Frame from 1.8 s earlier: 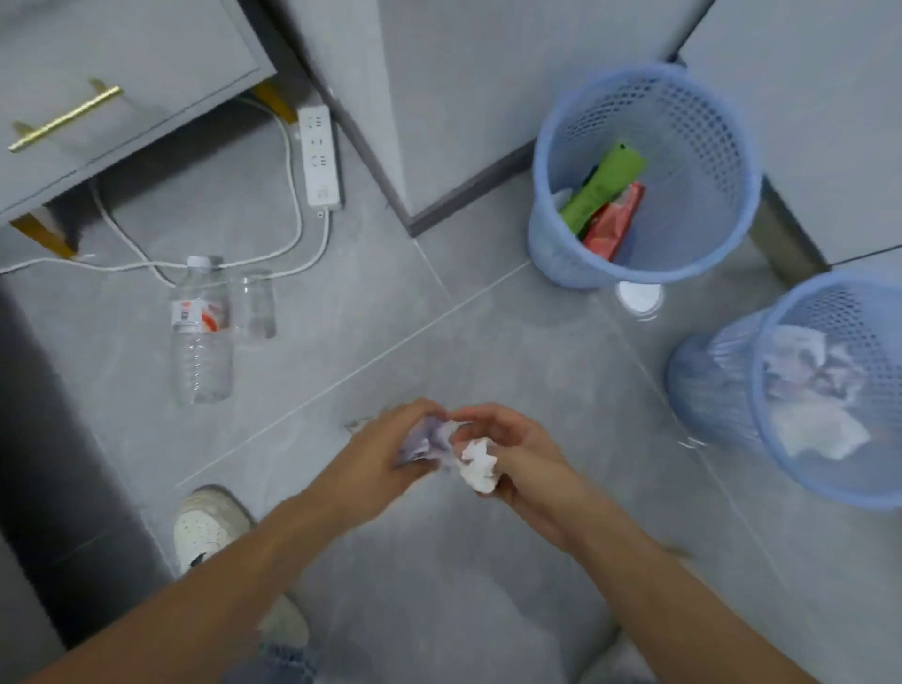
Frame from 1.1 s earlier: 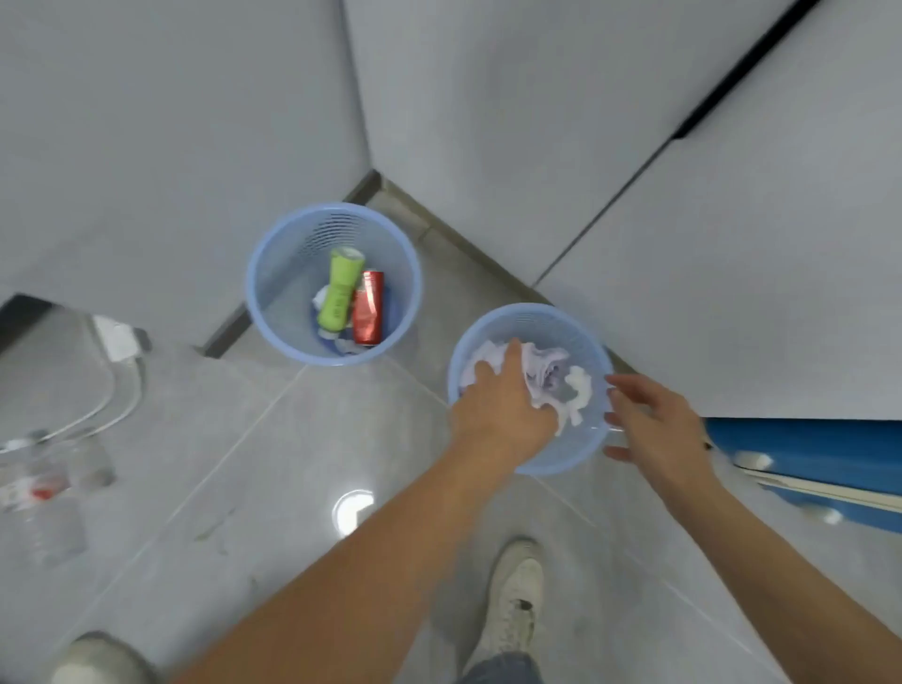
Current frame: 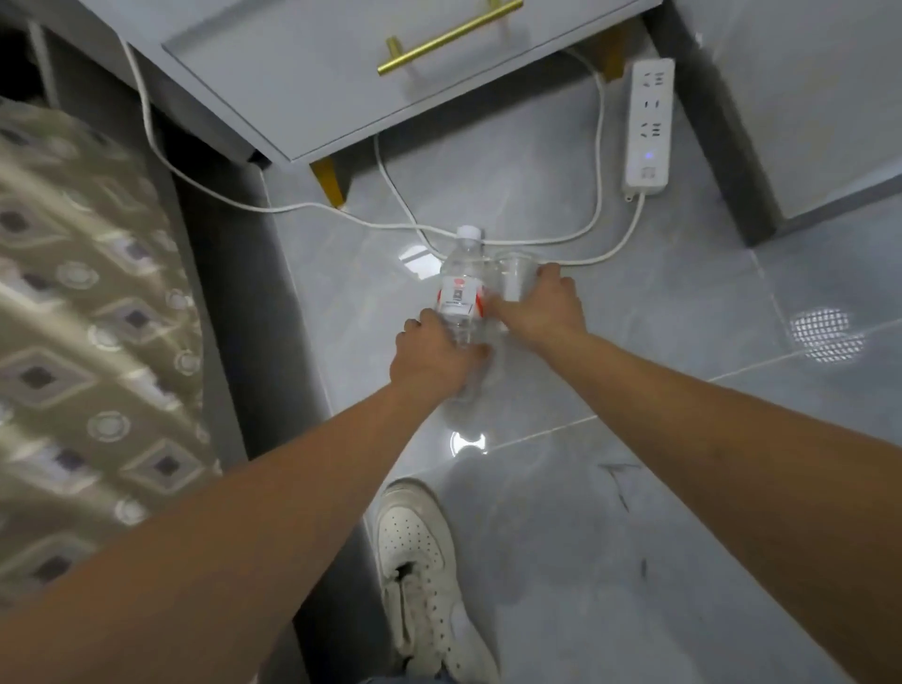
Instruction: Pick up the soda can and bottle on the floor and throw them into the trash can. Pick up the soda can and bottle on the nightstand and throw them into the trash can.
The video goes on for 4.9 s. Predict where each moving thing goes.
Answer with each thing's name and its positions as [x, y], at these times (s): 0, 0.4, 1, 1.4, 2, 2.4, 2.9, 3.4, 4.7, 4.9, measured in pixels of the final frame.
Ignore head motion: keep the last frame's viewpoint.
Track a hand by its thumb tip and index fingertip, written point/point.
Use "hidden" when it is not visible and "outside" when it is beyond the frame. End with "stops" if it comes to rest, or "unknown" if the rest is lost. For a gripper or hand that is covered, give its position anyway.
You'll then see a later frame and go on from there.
clear water bottle with white cap: [462, 303] [463, 375] outside outside outside stops
clear plastic cup: [513, 279] [632, 406] outside outside hidden hidden hidden hidden hidden hidden
left hand: [495, 345]/[441, 329] [507, 454]/[465, 421] outside outside unknown
right hand: [478, 290]/[538, 276] [607, 446]/[655, 402] unknown

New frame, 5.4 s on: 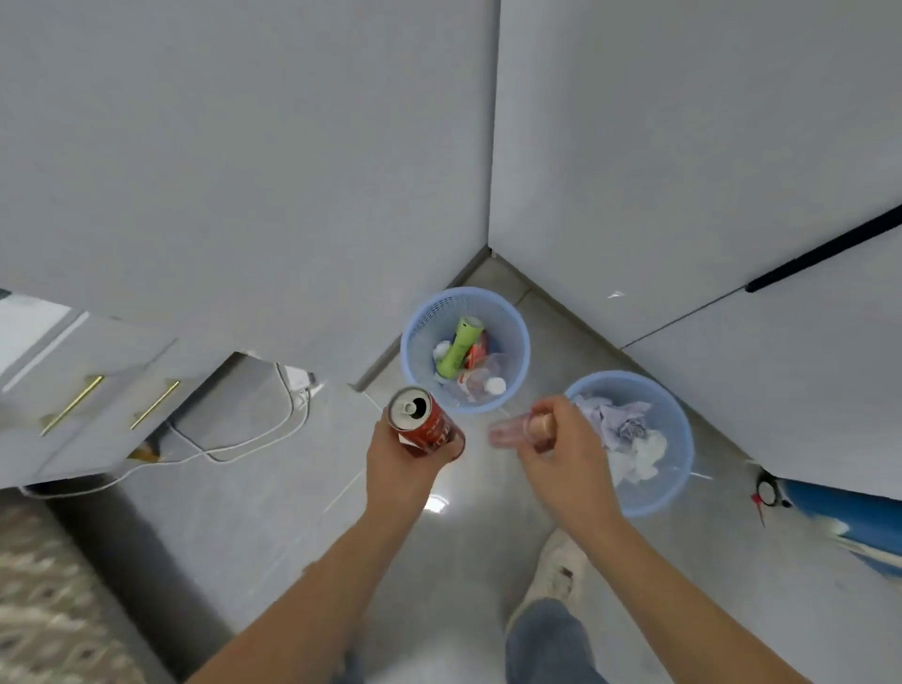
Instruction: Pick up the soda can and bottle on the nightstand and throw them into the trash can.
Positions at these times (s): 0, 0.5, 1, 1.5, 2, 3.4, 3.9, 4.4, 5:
red soda can: [423, 422] [447, 347] [461, 354] stops
small pink bottle: [521, 430] [492, 334] hidden hidden hidden [492, 345] [492, 345] hidden hidden
clear water bottle with white cap: outside outside outside outside outside [17, 551] [355, 430] [437, 361] [450, 378]
clear bottle with green cap: outside outside outside outside outside [197, 540] [486, 419] [496, 328] [494, 340]
left hand: [463, 455]/[429, 420] [461, 360]/[438, 345] [443, 383]/[417, 364] outside outside outside [309, 471]/[277, 458] [432, 382]/[423, 364] [314, 463]/[304, 440]
right hand: [528, 442]/[527, 430] [493, 338]/[490, 330] [475, 367]/[475, 364] outside outside [73, 614]/[42, 583] [475, 455]/[484, 433] [492, 352]/[497, 336] [417, 443]/[412, 430]

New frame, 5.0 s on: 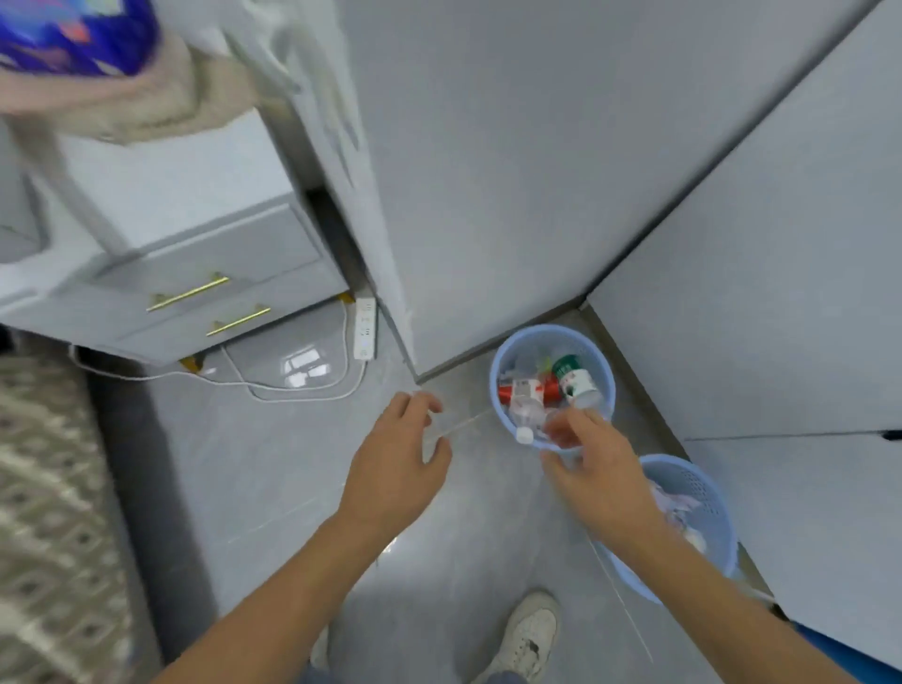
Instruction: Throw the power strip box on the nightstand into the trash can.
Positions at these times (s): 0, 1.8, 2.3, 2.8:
long plain white cardboard box: [17, 197] outside [170, 449] [534, 635]
power strip box: hidden outside [161, 402] outside
left hand: [448, 436]/[444, 410] outside unknown
right hand: [547, 454]/[548, 440] outside [126, 576]/[216, 446] outside

